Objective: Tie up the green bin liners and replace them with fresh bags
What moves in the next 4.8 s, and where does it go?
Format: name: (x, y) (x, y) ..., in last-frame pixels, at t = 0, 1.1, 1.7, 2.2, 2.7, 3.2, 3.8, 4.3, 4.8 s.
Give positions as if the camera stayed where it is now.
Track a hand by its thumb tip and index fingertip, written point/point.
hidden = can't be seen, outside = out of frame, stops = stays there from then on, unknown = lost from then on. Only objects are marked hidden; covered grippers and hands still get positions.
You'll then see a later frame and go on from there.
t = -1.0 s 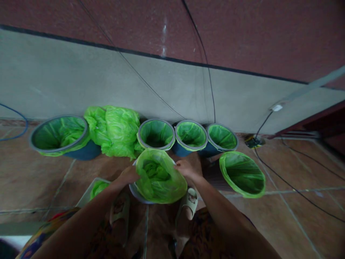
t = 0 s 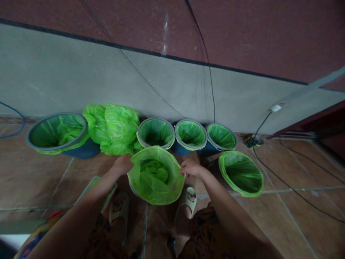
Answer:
left hand: (133, 164)/(134, 163) (157, 150)/(163, 151) (161, 160)/(160, 166) (166, 161)/(165, 169) (160, 164)/(161, 166) (159, 158)/(162, 161) (154, 153)/(155, 158) (163, 165)/(162, 166) (162, 157)/(159, 158)
right hand: (179, 172)/(182, 174) (160, 146)/(163, 153) (163, 148)/(159, 143) (167, 147)/(166, 145) (160, 167)/(159, 166) (164, 157)/(160, 157) (166, 154)/(167, 161) (156, 153)/(158, 159) (162, 158)/(163, 164)

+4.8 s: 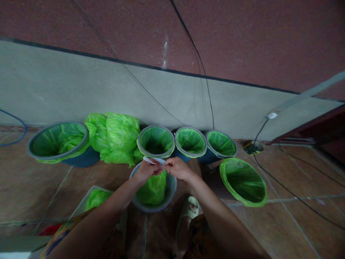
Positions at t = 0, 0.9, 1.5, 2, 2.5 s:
left hand: (163, 166)/(160, 167) (161, 166)/(163, 161) (162, 169)/(161, 168) (153, 172)/(155, 170) (157, 185)/(157, 166)
right hand: (163, 167)/(164, 172) (164, 168)/(162, 172) (166, 166)/(165, 168) (168, 179)/(161, 162) (160, 167)/(158, 165)

